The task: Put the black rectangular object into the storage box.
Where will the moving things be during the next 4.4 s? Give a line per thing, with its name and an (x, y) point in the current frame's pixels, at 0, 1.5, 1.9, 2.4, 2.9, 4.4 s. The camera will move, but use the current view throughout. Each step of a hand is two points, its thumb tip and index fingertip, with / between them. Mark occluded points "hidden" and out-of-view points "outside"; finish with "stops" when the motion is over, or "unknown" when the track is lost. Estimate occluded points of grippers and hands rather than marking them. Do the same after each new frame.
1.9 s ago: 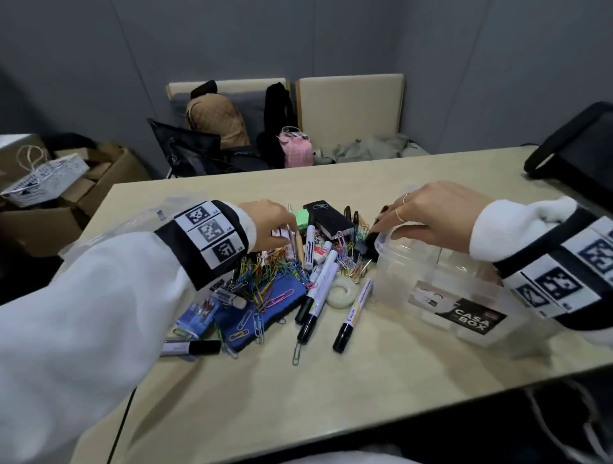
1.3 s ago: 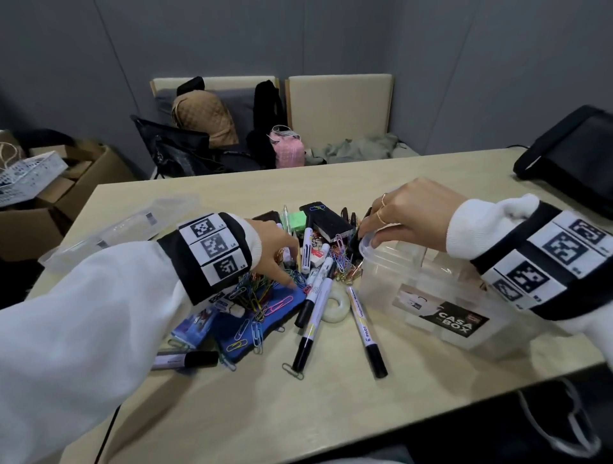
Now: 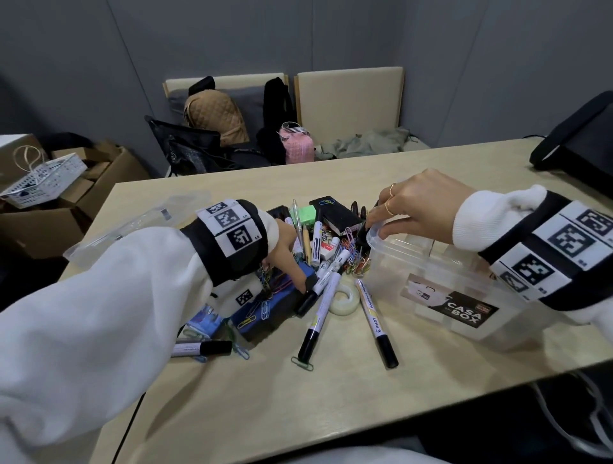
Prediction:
blue and black rectangular eraser: (273, 304) (314, 213) (329, 194) (354, 169) (353, 186) (356, 165)
left hand: (310, 287)/(279, 266) (339, 202)/(305, 179) (345, 194)/(297, 154) (350, 195)/(351, 177) (370, 193)/(344, 206) (347, 147)/(332, 174)
right hand: (372, 232)/(358, 222) (325, 194)/(338, 189) (356, 171)/(358, 172) (387, 152)/(385, 147) (387, 166)/(380, 157) (350, 165)/(362, 136)

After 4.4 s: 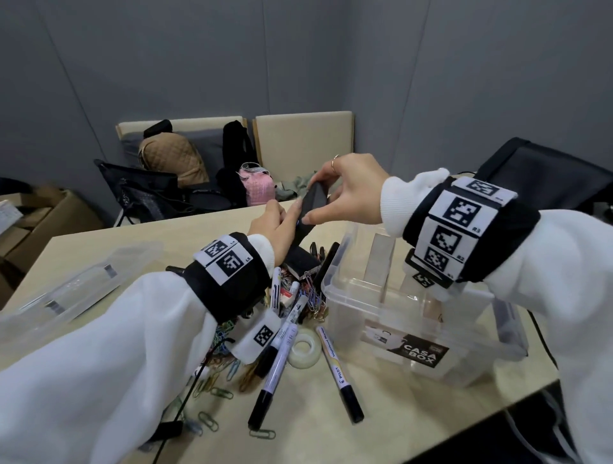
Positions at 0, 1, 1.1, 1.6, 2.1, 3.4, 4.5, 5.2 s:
blue and black rectangular eraser: (307, 214) (309, 220) (308, 220) (308, 222) (312, 216) (491, 219) (471, 206) (403, 280)
yellow and multicolored paper clips: hidden (290, 240) (289, 237) (288, 235) (293, 227) (477, 291) hidden hidden
left hand: (297, 197)/(286, 222) (288, 223)/(285, 220) (285, 223)/(285, 220) (286, 229)/(283, 221) (277, 231)/(288, 231) (466, 295)/(461, 298) (392, 239)/(396, 237) (351, 252)/(359, 231)
right hand: (300, 218)/(311, 188) (301, 226)/(302, 196) (302, 224)/(304, 195) (296, 225)/(298, 196) (311, 220)/(308, 187) (526, 212)/(530, 186) (495, 198)/(492, 166) (412, 266)/(410, 250)

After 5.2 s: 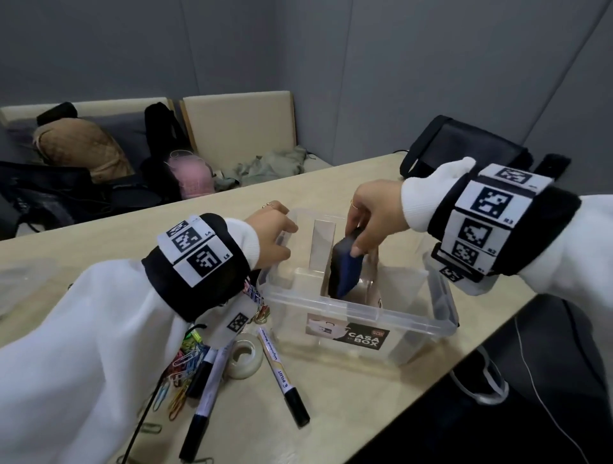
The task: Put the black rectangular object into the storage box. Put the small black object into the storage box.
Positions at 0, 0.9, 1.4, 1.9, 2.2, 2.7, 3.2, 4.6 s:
blue and black rectangular eraser: (345, 266) (341, 293) (339, 288) (340, 283) stops
small black eraser: (231, 262) (231, 262) (231, 262) (231, 262) (243, 259) (249, 241) (248, 180) (389, 214)
left hand: (287, 246)/(295, 221) (285, 249)/(295, 223) (283, 250)/(294, 225) (275, 207)/(284, 194) (240, 265)/(253, 247) (243, 251)/(244, 223) (256, 175)/(228, 144) (327, 294)/(308, 219)
right hand: (348, 255)/(346, 238) (347, 306)/(352, 290) (359, 291)/(352, 290) (328, 285)/(348, 287) (333, 312)/(325, 306) (335, 311)/(328, 300) (350, 253)/(336, 226) (366, 188)/(380, 181)

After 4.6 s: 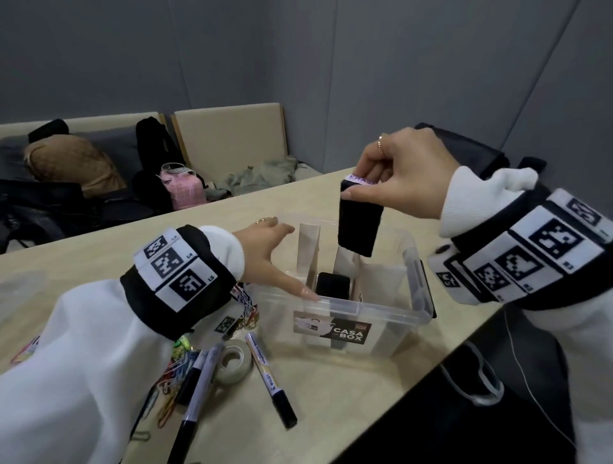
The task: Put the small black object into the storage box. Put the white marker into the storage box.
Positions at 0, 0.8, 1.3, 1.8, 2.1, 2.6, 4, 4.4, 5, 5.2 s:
small black eraser: (360, 216) (337, 273) (330, 281) stops
lavender-white marker with black cap: (196, 404) (196, 404) (196, 404) (196, 404) (196, 404) (196, 404) (142, 398) (269, 206) (311, 210) (296, 237)
white marker with black cap: (194, 373) (194, 373) (194, 373) (194, 373) (194, 373) (194, 373) hidden (232, 262) (273, 222) (270, 237)
white marker with black lettering: (198, 301) (198, 301) (198, 301) (198, 301) (198, 301) (206, 288) (172, 234) (197, 225) (269, 214) (267, 229)
left hand: (309, 295)/(292, 225) (308, 317)/(286, 230) (308, 316)/(287, 231) (289, 274)/(279, 230) (222, 277)/(223, 268) (196, 306)/(188, 286) (158, 272)/(169, 272) (193, 255)/(180, 264) (262, 240)/(270, 247) (264, 244)/(267, 258)
right hand: (342, 193)/(355, 187) (331, 249)/(331, 246) (333, 254)/(326, 255) (301, 250)/(300, 253) (250, 250)/(245, 249) (212, 375)/(182, 369) (194, 360)/(148, 360) (245, 228)/(241, 227) (282, 211)/(289, 216) (277, 239)/(306, 207)

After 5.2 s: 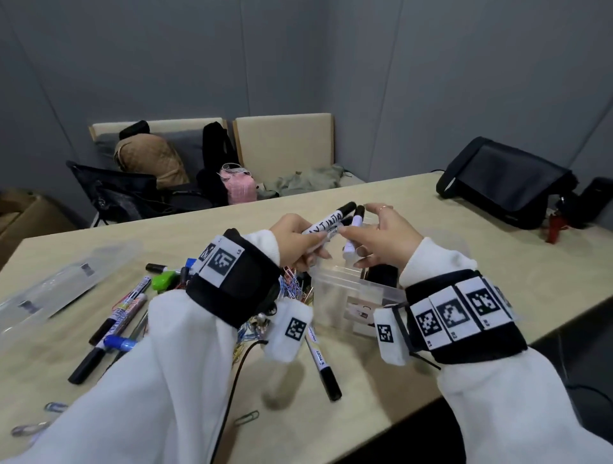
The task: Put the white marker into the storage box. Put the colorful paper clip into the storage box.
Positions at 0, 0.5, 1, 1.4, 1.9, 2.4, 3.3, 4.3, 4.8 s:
lavender-white marker with black cap: (353, 231) (348, 249) (353, 246) (359, 242) (340, 300) stops
white marker with black cap: (330, 228) (334, 248) (339, 244) (334, 297) stops
white marker with black lettering: (328, 221) (331, 246) (337, 241) (331, 265) (323, 294) stops
green and white paper clips: hidden hidden hidden hidden hidden hidden (207, 326) (211, 287) (298, 219)
red and blue paper clips: hidden hidden hidden hidden hidden hidden (226, 324) (229, 306) (374, 246)
left hand: (325, 233)/(326, 246) (335, 240)/(338, 236) (343, 240)/(346, 244) (336, 227)/(337, 230) (314, 230)/(324, 231) (263, 247)/(278, 257) (209, 342)/(209, 321) (207, 284)/(203, 281) (302, 221)/(293, 216)
right hand: (338, 229)/(364, 205) (339, 233)/(347, 243) (349, 228)/(347, 242) (351, 220)/(346, 240) (342, 228)/(335, 249) (325, 261)/(326, 266) (222, 346)/(225, 318) (237, 305)/(230, 301) (383, 245)/(380, 238)

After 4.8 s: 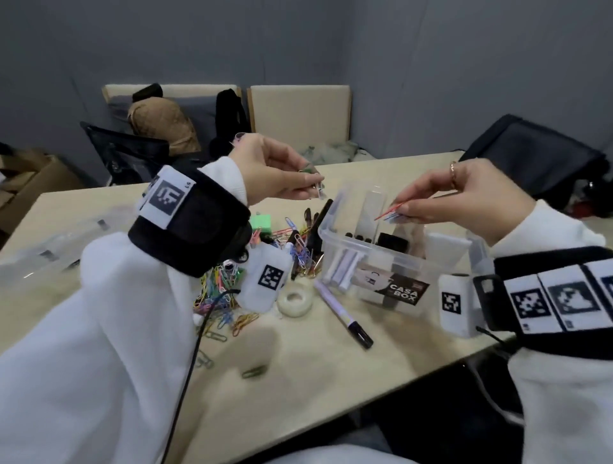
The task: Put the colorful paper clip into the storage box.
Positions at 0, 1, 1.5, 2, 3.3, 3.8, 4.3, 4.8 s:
green and white paper clips: (315, 180) (425, 221) (438, 228) (455, 258) hidden hidden hidden hidden
left hand: (320, 181)/(310, 176) (425, 226)/(421, 222) (441, 229)/(437, 225) (466, 253)/(454, 250) (181, 231)/(184, 228) (200, 263)/(198, 242) (194, 249)/(194, 250) (195, 233)/(196, 233)
right hand: (401, 212)/(398, 205) (443, 263)/(436, 268) (454, 258)/(449, 261) (491, 227)/(492, 232) (230, 215)/(224, 226) (226, 276)/(226, 239) (229, 256)/(227, 257) (235, 237)/(235, 237)

